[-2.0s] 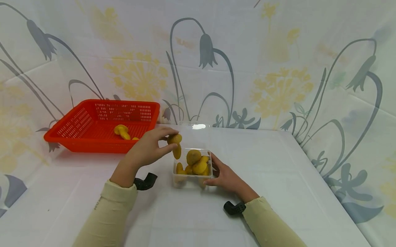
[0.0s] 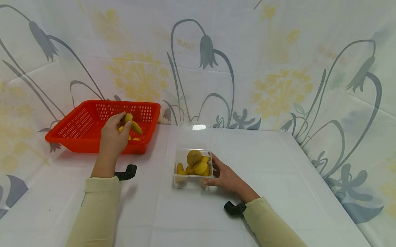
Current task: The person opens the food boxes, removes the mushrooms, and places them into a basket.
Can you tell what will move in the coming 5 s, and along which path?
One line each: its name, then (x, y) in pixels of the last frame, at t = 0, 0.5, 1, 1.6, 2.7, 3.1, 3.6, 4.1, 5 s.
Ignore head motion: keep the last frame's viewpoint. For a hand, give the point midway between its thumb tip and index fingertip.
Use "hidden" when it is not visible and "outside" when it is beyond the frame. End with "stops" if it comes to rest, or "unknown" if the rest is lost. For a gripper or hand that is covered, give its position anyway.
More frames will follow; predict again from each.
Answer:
yellow mushroom: (132, 123) (128, 127) (128, 129) (133, 132) stops
left hand: (131, 116) (130, 120) (131, 124) (131, 128) (157, 131) (170, 135) (182, 142) (191, 149) (199, 159)

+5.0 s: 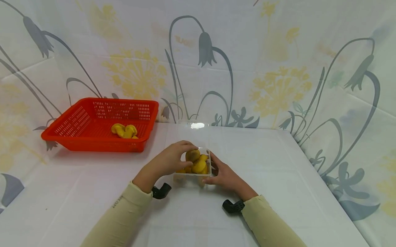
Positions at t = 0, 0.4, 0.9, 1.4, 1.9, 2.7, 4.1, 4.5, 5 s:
yellow mushroom with brownish cap: (193, 156) (193, 156) (192, 156) (191, 155) (188, 150) (179, 142) (140, 122) (131, 120) (125, 121)
left hand: (198, 158) (198, 159) (197, 159) (196, 156) (192, 151) (183, 141) (142, 119) (134, 116) (129, 117)

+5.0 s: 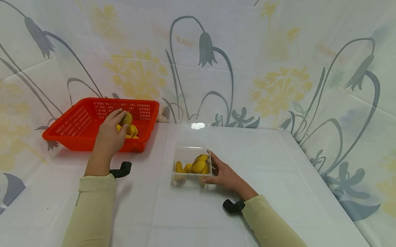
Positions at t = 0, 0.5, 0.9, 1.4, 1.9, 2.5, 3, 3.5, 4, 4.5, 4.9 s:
yellow mushroom with brownish cap: (126, 121) (125, 125) (124, 127) (136, 133) stops
left hand: (130, 117) (129, 122) (129, 125) (128, 126) (134, 126) (149, 129) (156, 131) (163, 134) (169, 140) (176, 145) (179, 147)

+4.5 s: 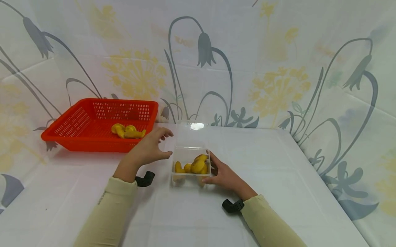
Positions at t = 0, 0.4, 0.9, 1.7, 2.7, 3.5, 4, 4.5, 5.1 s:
yellow mushroom: (198, 166) (198, 166) (198, 166) (198, 166) (199, 166) (199, 163) (196, 160) (191, 155) (180, 145)
left hand: (175, 145) (179, 147) (186, 151) (199, 161) (204, 166) (203, 164) (199, 159) (193, 151) (181, 141)

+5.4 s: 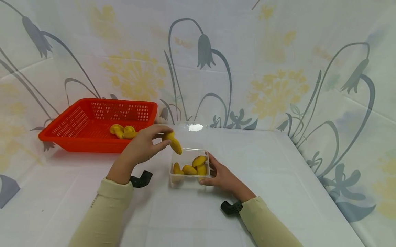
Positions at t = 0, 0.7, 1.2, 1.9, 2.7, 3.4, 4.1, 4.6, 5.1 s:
yellow mushroom: (173, 142) (156, 132) (146, 127) (132, 125) (125, 128) (121, 129) (120, 131) stops
left hand: (174, 138) (156, 127) (146, 121) (129, 116) (123, 119) (122, 123) (122, 127) (125, 127) (137, 127)

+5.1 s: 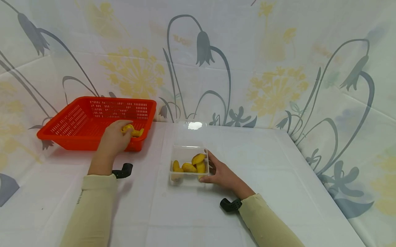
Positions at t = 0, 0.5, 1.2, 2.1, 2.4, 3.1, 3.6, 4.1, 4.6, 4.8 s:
left hand: (136, 126) (147, 128) (166, 134) (182, 143) (186, 146) (195, 152) (200, 157) (202, 158) (204, 159) (204, 160)

